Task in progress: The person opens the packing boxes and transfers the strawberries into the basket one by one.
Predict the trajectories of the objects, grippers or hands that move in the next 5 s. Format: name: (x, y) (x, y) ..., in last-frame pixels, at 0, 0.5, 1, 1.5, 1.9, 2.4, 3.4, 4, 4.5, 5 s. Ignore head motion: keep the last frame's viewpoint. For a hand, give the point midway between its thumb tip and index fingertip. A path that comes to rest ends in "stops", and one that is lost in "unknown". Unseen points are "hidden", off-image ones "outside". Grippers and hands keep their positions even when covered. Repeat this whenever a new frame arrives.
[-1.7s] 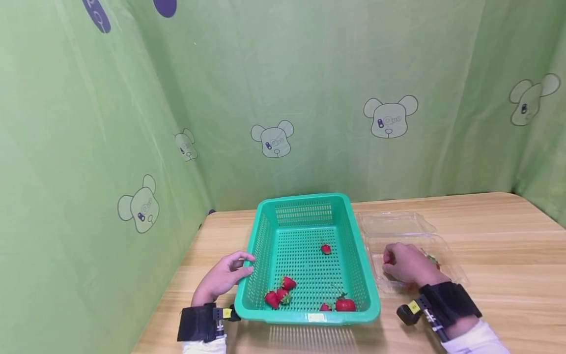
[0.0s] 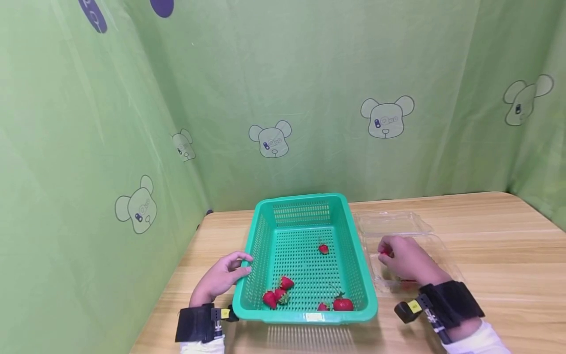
small red strawberry: (386, 253) (384, 251) (384, 250) (383, 247) (381, 246) (380, 247) (372, 249) (363, 252) (334, 283) (334, 283)
right hand: (390, 255) (389, 252) (387, 250) (386, 247) (385, 246) (383, 246) (374, 249) (366, 255) (363, 255) (373, 251)

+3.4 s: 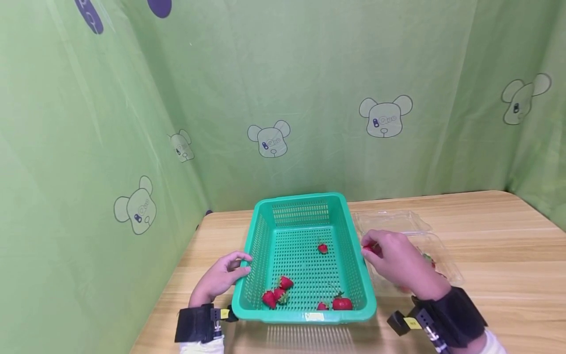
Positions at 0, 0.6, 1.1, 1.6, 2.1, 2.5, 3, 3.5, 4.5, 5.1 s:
small red strawberry: (371, 249) (362, 252) (334, 283) stops
right hand: (373, 248) (365, 254) (362, 254) (372, 251) (389, 254) (400, 263) (406, 271) (407, 276) (407, 276) (395, 257)

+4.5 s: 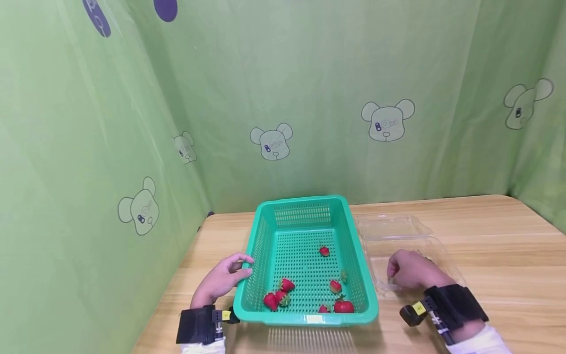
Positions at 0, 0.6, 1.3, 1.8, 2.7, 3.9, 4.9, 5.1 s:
leafy red strawberry: hidden (392, 255) (389, 249) (384, 248) (369, 247) (324, 283) stops
right hand: (409, 280) (397, 260) (392, 251) (388, 248) (372, 249) (360, 254) (422, 260) (423, 269)

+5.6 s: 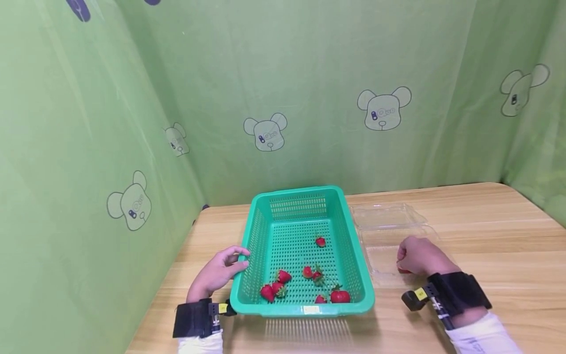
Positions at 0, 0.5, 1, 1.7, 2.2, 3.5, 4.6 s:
plump red strawberry: (404, 267) (403, 256) (402, 252) (401, 248) (397, 245) (389, 242) (377, 242)
right hand: (413, 265) (410, 255) (408, 251) (405, 249) (401, 246) (390, 242) (378, 242)

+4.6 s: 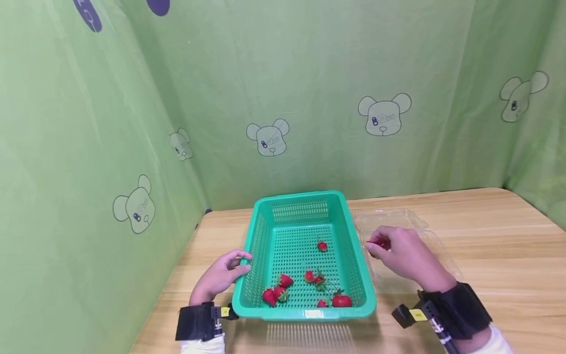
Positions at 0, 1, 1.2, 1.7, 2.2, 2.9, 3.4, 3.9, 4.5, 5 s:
plump red strawberry: (378, 246) (365, 248) (363, 248) (360, 249) (358, 251) (320, 247) stops
right hand: (380, 246) (367, 250) (365, 249) (361, 251) (358, 252) (362, 251) (371, 245) (389, 238) (409, 242) (421, 253)

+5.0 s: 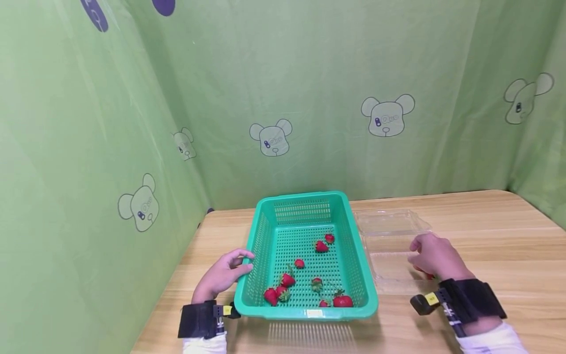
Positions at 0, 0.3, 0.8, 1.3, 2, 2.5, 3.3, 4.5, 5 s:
red strawberry: hidden hidden (411, 260) (412, 259) (411, 255) (411, 252) (404, 244) (381, 246) (369, 248)
right hand: (423, 254) (424, 260) (423, 264) (425, 266) (423, 260) (419, 256) (406, 245) (382, 245) (371, 248)

